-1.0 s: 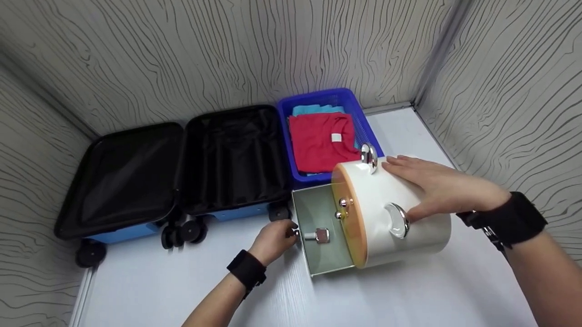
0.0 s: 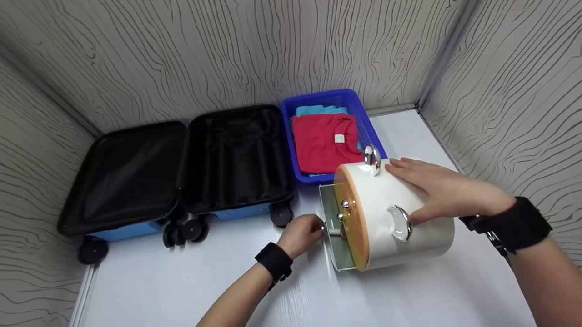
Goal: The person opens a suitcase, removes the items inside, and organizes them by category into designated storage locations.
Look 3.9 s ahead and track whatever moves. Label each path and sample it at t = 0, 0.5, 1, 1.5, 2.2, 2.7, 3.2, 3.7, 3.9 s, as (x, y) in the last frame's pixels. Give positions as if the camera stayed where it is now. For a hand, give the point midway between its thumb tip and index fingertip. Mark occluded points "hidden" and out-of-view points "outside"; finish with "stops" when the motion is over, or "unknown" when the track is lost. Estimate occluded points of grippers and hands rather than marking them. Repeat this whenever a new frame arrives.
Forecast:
green drawer with silver knob: (335, 229) (341, 228) (344, 227) stops
left hand: (329, 238) (340, 237) (345, 235) (350, 237) (343, 212) (343, 203) (278, 195) (267, 203) (267, 204)

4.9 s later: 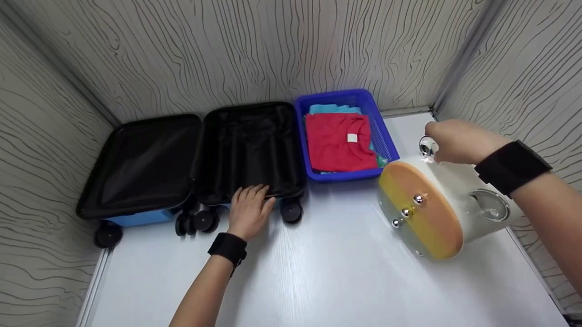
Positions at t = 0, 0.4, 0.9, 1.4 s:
cream oval drawer organizer: hidden (451, 192) (459, 174) (454, 156)
green drawer with silver knob: hidden (420, 218) (432, 209) (439, 197)

